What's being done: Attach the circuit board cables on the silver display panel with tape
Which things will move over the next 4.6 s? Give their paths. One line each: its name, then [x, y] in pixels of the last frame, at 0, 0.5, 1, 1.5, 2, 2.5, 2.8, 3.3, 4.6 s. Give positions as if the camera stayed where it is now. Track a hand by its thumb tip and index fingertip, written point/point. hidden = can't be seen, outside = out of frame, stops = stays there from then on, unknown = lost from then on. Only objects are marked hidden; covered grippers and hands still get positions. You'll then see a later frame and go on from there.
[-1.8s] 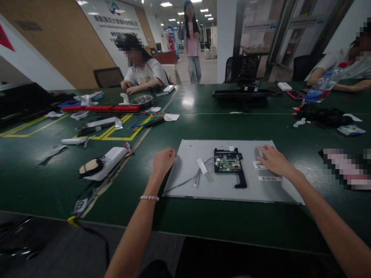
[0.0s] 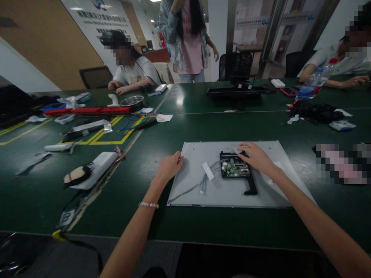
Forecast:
silver display panel: [237, 174] [237, 174] [237, 174] [237, 174] [212, 172] [184, 170] [177, 167] stops
circuit board in black bracket with cables: [235, 166] [235, 166] [235, 166] [235, 166] [235, 166] [235, 166] [235, 166] [175, 158] [164, 147]
long white tape strip: [208, 171] [208, 171] [208, 171] [208, 171] [208, 171] [208, 171] [208, 171] [208, 171] [144, 150]
left hand: [183, 157]/[180, 160] [183, 158]/[181, 160] [179, 155]/[180, 155] [237, 190]/[240, 176] [258, 202]/[256, 185] [223, 191]/[216, 174] [213, 187]/[208, 171] [183, 166]/[180, 153] [141, 150]/[143, 148]
right hand: [240, 154]/[236, 151] [239, 152]/[236, 154] [238, 154]/[236, 157] [277, 170]/[277, 156] [249, 184]/[244, 168] [214, 179]/[213, 165] [205, 176]/[206, 162] [202, 174]/[204, 160] [200, 173]/[202, 160]

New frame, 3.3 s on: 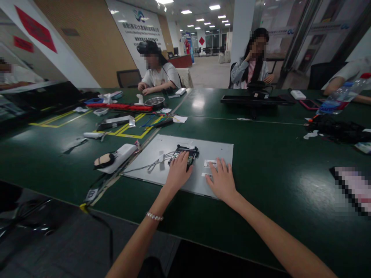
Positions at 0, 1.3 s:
circuit board in black bracket with cables: [184, 157] [177, 145]
long white tape strip: [161, 157] [160, 144]
left hand: [191, 165]/[190, 153] [156, 145]/[158, 143]

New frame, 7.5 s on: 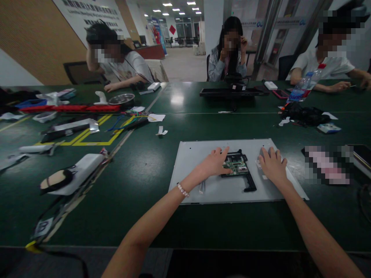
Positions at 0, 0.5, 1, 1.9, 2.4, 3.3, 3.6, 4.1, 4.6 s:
long white tape strip: [161, 130] [161, 130] [161, 130] [161, 130] [160, 129] [167, 133] [185, 143] [186, 155] [186, 155]
short white tape piece: [165, 132] [165, 132] [165, 132] [165, 132] [165, 132] hidden hidden [205, 167] [235, 168]
left hand: [231, 172]/[229, 147] [226, 179]/[226, 148] [228, 184]/[225, 153] [160, 136]/[165, 134] [159, 137]/[161, 135] [165, 137]/[167, 138] [179, 144]/[182, 146] [202, 167]/[204, 167] [232, 169]/[234, 169]
right hand: [261, 157]/[263, 149] [246, 161]/[244, 146] [237, 174]/[236, 154] unknown

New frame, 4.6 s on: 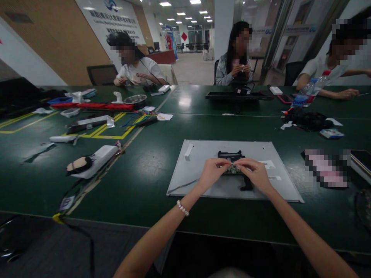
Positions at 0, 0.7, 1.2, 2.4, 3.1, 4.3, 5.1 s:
long white tape strip: [188, 151] [188, 151] [188, 151] [190, 147] [187, 158] [203, 168] [203, 169]
short white tape piece: [232, 164] [240, 150] [233, 151] [234, 150] hidden [234, 150] [234, 150]
left hand: [229, 165]/[232, 165] [225, 177]/[225, 153] [224, 175]/[224, 151] [182, 154]/[187, 152] [186, 152]/[182, 147] [199, 162]/[202, 161] [205, 169]/[205, 167]
right hand: [239, 167]/[236, 165] [241, 150]/[237, 149] [236, 153]/[232, 154] [237, 153]/[232, 151] [235, 155]/[229, 153] [213, 179]/[208, 180] [210, 188]/[206, 182]

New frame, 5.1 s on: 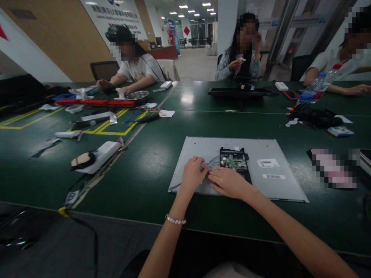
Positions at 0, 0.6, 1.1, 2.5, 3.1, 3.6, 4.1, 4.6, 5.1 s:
silver display panel: [235, 168] [235, 168] [235, 168] [217, 165] [193, 160] [179, 157] [172, 155] stops
circuit board in black bracket with cables: [234, 161] [234, 161] [234, 161] [234, 161] [234, 161] [234, 161] [234, 161] [234, 161] [173, 149]
long white tape strip: [204, 166] [206, 169] [208, 168] [146, 157] stops
left hand: [206, 166]/[206, 164] [208, 169]/[206, 165] [211, 173]/[205, 164] [197, 161]/[197, 156] [198, 162]/[199, 158] [198, 164]/[202, 162] [199, 166]/[203, 163] [197, 166]/[201, 163] [181, 157]/[182, 149]
right hand: [212, 186]/[208, 180] [208, 215]/[206, 183] [251, 223]/[244, 198] [260, 182]/[254, 168] [226, 180]/[222, 165] [207, 174]/[205, 161] [200, 173]/[198, 160] stops

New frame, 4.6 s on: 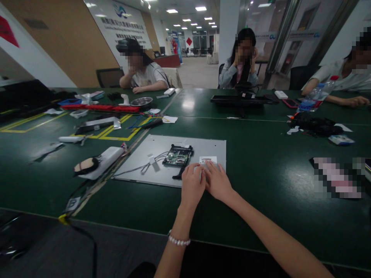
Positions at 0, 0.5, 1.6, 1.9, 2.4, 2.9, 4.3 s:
circuit board in black bracket with cables: [178, 157] [178, 155] [174, 149] stops
short white tape piece: [187, 147] [187, 147] [187, 147] [186, 139] [185, 131] stops
left hand: [202, 173]/[205, 170] [185, 163]/[186, 155] [177, 139]/[180, 134] [178, 137]/[180, 138] [180, 136]/[182, 134] [181, 131]/[183, 130] unknown

